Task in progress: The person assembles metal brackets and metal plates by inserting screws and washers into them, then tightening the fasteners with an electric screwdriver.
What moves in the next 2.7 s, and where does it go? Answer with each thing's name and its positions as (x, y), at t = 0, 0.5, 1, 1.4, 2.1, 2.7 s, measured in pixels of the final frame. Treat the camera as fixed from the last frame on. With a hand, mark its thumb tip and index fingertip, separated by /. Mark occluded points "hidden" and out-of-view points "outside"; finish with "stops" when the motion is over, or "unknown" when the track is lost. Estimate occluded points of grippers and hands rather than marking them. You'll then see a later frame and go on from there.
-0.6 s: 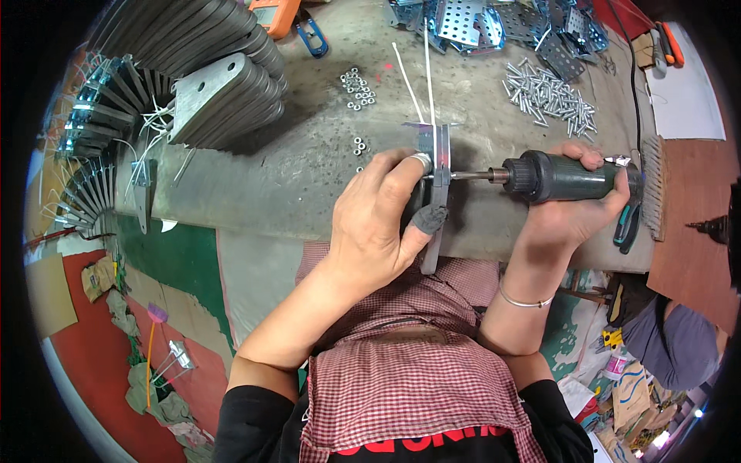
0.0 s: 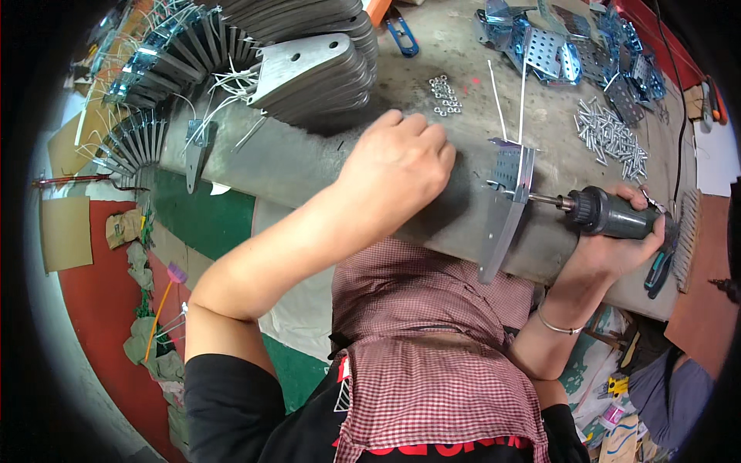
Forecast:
metal bracket assembly with white zip ties: (509, 203) (506, 204) (500, 205) (496, 205) (479, 199) (503, 208)
small steel nut: (471, 169) (497, 190) hidden hidden hidden hidden
left hand: (421, 172)/(430, 156) (483, 201)/(479, 177) (467, 206)/(479, 182) (471, 206)/(475, 194) (484, 222)/(466, 168) (434, 240)/(478, 223)

